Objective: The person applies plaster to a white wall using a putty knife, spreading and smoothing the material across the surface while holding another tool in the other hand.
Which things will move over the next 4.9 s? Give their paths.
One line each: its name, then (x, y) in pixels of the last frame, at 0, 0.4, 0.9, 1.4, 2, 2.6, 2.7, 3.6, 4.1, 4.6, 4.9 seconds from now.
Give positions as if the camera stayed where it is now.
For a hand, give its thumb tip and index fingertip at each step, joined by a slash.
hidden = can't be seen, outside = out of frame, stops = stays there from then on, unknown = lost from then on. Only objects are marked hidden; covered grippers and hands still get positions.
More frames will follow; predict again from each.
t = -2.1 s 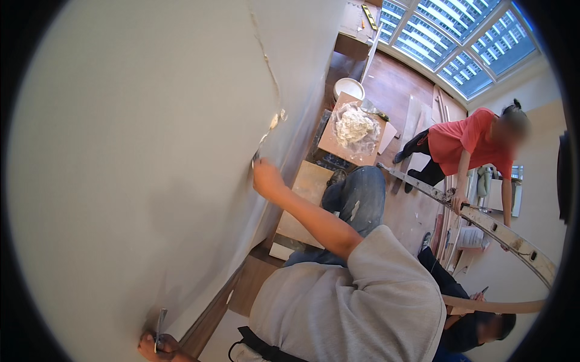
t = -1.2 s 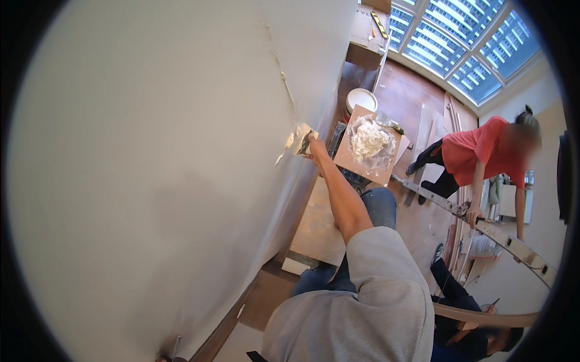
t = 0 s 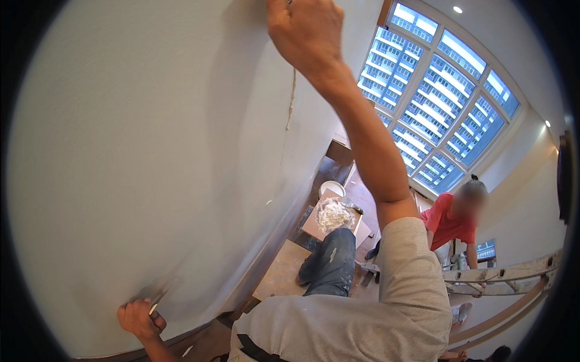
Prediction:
putty knife with pale handle: (288, 3) (328, 32) (292, 166) (266, 229) (286, 179) (231, 73) (202, 17) (287, 131) (267, 214) (276, 224) (284, 196)
wide putty knife with plaster blob: (159, 299) (160, 300) (153, 311) (148, 308) (154, 301) (160, 294) (161, 293) (158, 301) (146, 305) stops
left hand: (148, 307)/(144, 299) (145, 311)/(143, 301) (141, 320)/(135, 311) (136, 314)/(128, 307) (142, 311)/(136, 302) (147, 304)/(144, 296) (148, 303)/(145, 295) (148, 314)/(141, 303) (136, 310)/(128, 303) (134, 318)/(121, 308) (134, 316)/(127, 308)
right hand: outside (333, 26)/(323, 12) (296, 175)/(292, 161) (270, 230)/(270, 225) (298, 167)/(291, 167) outside (211, 6)/outside (302, 144)/(285, 131) (262, 217)/(268, 209) (280, 218)/(277, 219) (292, 187)/(286, 188)

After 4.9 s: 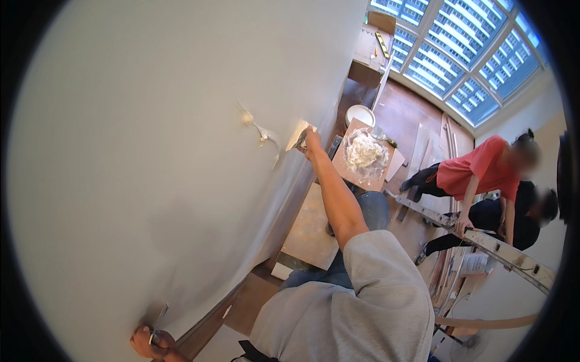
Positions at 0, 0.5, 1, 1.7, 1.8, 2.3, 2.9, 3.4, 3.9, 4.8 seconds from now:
putty knife with pale handle: (301, 138) outside hidden (230, 23) (252, 64) (283, 155) (284, 189) (278, 146) hidden hidden
left hand: (148, 335)/(141, 328) (153, 330)/(147, 322) (159, 335)/(149, 324) (161, 341)/(150, 329) (160, 341)/(149, 329) (151, 337)/(145, 330) (150, 337)/(142, 328) (153, 334)/(147, 325) (153, 329)/(148, 321) (154, 341)/(144, 330)
right hand: (308, 125)/(302, 128) outside unknown

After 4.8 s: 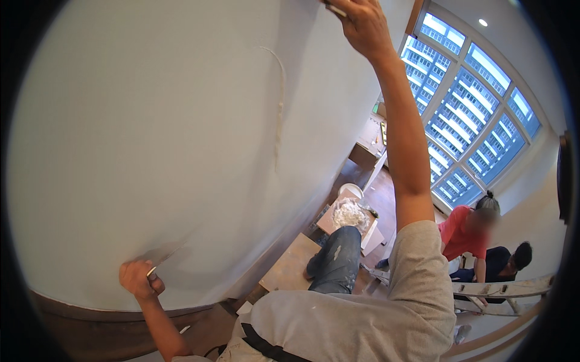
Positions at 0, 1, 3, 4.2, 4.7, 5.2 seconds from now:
putty knife with pale handle: (332, 6) (274, 215) outside (271, 209) (260, 249) (272, 217)
wide putty knife with plaster blob: (159, 264) (149, 272) (165, 265) (155, 272) (151, 273) (155, 268)
left hand: (153, 275)/(146, 263) (135, 274)/(128, 267) (154, 270)/(152, 266) (146, 277)/(139, 269) (140, 274)/(133, 269) (149, 274)/(143, 263)
right hand: (336, 4)/outside (269, 220)/(275, 216) (243, 14)/outside (270, 217)/(271, 205) (263, 244)/(260, 244) (282, 210)/(275, 210)

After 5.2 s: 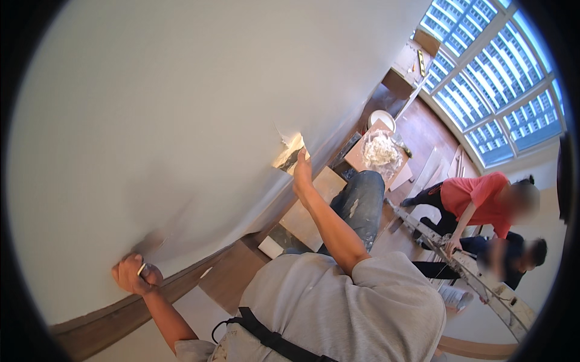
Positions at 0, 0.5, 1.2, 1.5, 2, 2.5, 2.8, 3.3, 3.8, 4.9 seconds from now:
putty knife with pale handle: (292, 156) (247, 33) hidden hidden (276, 139) (263, 182) (277, 185) (281, 160) (162, 39) (179, 84)
left hand: (142, 270)/(134, 256) (146, 265)/(142, 255) (143, 261)/(141, 259) (140, 263)/(137, 260) (133, 274)/(129, 264) (128, 275)/(121, 267) (127, 274)/(121, 265) (130, 272)/(125, 262) (134, 268)/(130, 260) (133, 270)/(131, 263)
right hand: (304, 148)/(295, 146) (253, 17)/(259, 33) unknown

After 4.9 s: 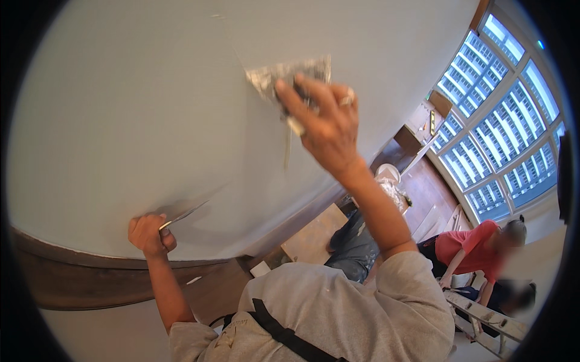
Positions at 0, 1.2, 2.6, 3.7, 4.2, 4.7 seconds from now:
putty knife with pale handle: (290, 84) (288, 205) outside (302, 206) (334, 193) (329, 172)
wide putty knife with plaster blob: (179, 216) (167, 220) (182, 215) (275, 199) (294, 214) (297, 234)
left hand: (160, 223)/(161, 216) (151, 226)/(145, 216) (165, 222)/(163, 215) (261, 206)/(268, 195) (274, 220)/(278, 211) (279, 240)/(283, 232)
right hand: (306, 104)/(283, 87) (293, 200)/(287, 200) unknown

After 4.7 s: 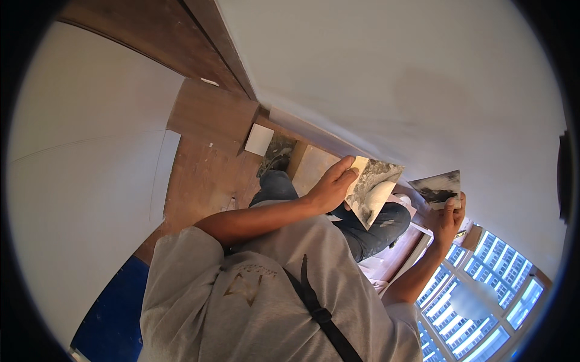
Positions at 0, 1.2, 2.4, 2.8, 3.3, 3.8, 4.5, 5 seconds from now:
putty knife with pale handle: (439, 190) (477, 168) (467, 170) (455, 179) (454, 185) (453, 200) (471, 222) (406, 212)
wide putty knife with plaster blob: (372, 188) (361, 183) (283, 138) (260, 134) (276, 134) (287, 134) (310, 158) (316, 142)
left hand: (357, 172)/(364, 169) (336, 164)/(342, 155) (258, 132)/(271, 113) (241, 133)/(249, 116) (262, 115)/(270, 106) (285, 112)/(297, 110) (327, 131)/(340, 143) (336, 122)/(347, 140)
right hand: (452, 200)/(447, 195) (487, 175)/(485, 163) (477, 178)/(474, 166) (467, 186)/(464, 174) (466, 194)/(463, 183) (463, 212)/(461, 199) (481, 233)/(476, 214) (409, 220)/(411, 212)

